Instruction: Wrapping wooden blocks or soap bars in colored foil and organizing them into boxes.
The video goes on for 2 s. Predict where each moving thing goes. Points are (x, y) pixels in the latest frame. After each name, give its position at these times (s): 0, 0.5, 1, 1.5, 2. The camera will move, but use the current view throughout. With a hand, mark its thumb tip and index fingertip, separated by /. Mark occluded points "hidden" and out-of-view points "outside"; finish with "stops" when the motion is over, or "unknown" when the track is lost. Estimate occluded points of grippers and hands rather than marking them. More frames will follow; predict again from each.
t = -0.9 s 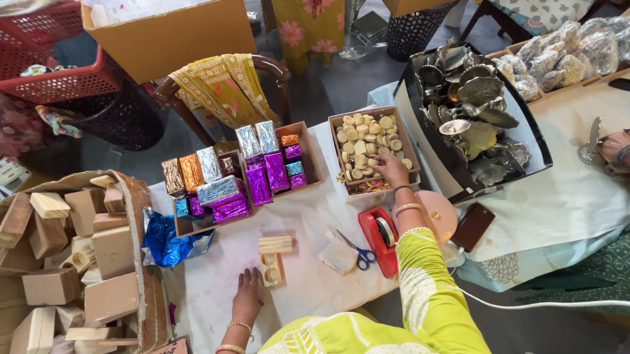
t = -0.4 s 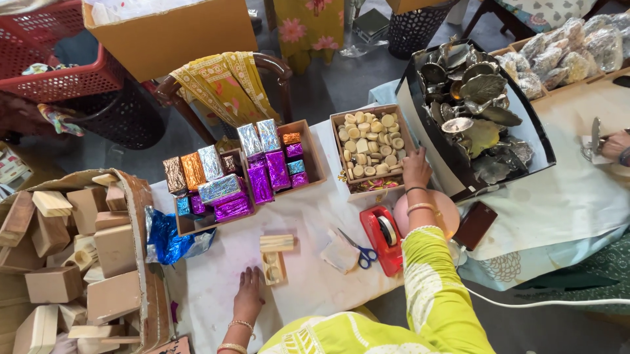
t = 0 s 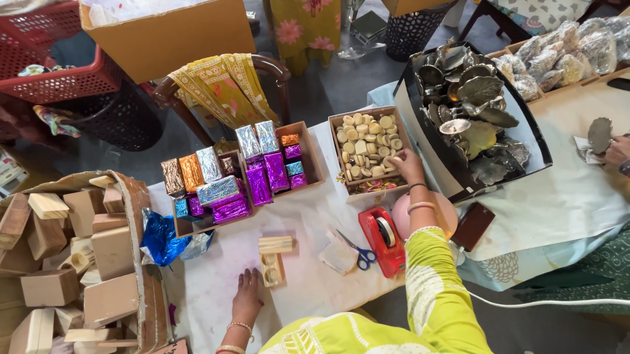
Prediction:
small round wooden disc: hidden hidden hidden (380, 160) (314, 244)
right hand: (388, 158)/(396, 156) (401, 160)/(405, 159) (409, 156)/(409, 154) (382, 160)/(386, 161) (322, 241)/(319, 245)

